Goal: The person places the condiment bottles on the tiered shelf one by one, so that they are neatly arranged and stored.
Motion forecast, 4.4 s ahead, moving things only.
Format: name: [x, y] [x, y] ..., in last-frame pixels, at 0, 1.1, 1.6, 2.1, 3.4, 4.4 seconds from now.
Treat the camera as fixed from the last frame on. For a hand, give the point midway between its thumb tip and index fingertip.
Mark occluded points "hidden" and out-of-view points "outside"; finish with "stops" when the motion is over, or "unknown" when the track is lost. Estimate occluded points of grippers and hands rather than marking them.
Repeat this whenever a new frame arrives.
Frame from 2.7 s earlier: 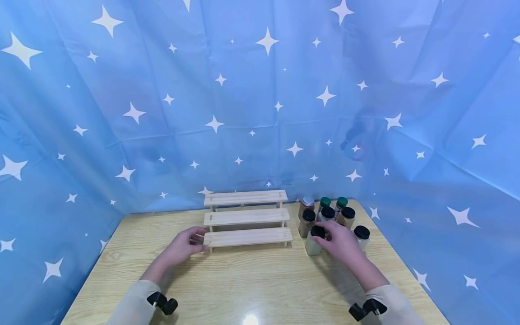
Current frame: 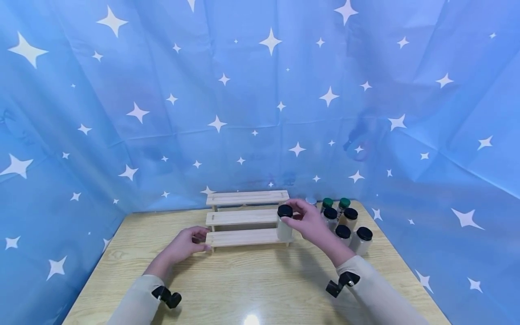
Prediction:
black-capped jar of off-white seasoning: [284, 223] [242, 190] [227, 188] [225, 188] stops
right hand: [289, 212] [244, 181] [230, 178] [226, 178] [225, 180] [250, 187]

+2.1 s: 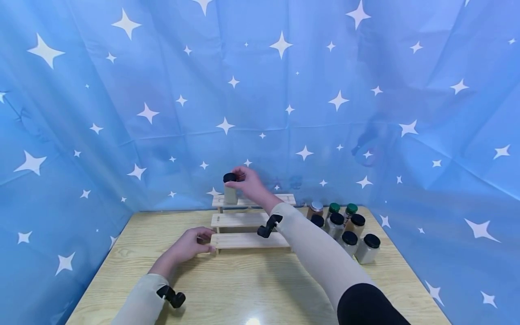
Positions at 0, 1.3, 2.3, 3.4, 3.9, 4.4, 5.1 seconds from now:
right hand: [233, 180] [232, 182] [256, 190] [313, 213] [339, 219] [350, 227] [353, 235]

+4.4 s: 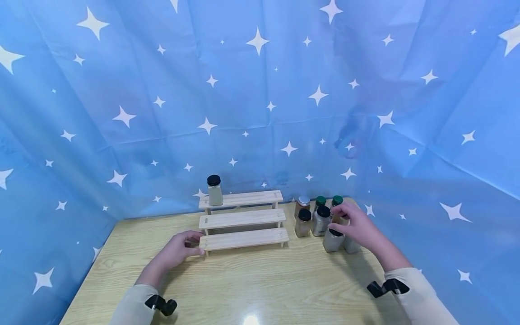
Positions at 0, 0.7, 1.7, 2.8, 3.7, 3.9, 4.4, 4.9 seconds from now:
black-capped jar of grayish seasoning: [333, 239] [334, 238] [334, 232] [311, 215] [274, 198] [268, 195] [253, 188] [244, 188]
right hand: [336, 219] [340, 226] [340, 221] [315, 203] [278, 188] [271, 183] [256, 179] [245, 178]

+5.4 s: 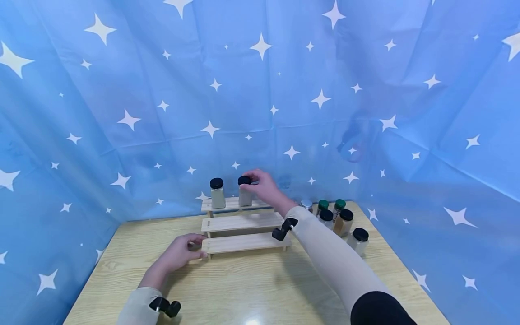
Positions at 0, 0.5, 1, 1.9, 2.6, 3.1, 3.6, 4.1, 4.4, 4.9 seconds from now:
right hand: [247, 181] [248, 182] [248, 183] [278, 190] [309, 196] [335, 202] [353, 212] [361, 228] [362, 232] [362, 234]

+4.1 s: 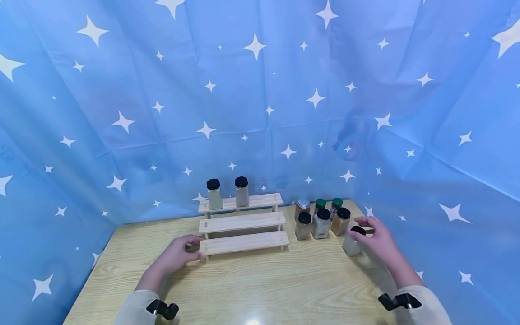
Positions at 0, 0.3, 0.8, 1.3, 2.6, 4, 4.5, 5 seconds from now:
black-capped jar of white seasoning: [353, 241] [354, 242] [353, 239] [354, 240] [343, 227] [301, 202] [286, 195] [274, 190]
right hand: [358, 225] [359, 230] [360, 231] [362, 232] [349, 217] [305, 192] [291, 184] [279, 179]

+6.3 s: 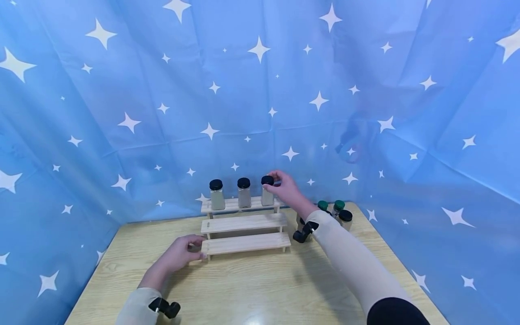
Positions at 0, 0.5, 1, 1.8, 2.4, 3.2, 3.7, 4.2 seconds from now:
right hand: [271, 182] [271, 182] [280, 181] [307, 194] [334, 199] [348, 210] [349, 214] [348, 215]

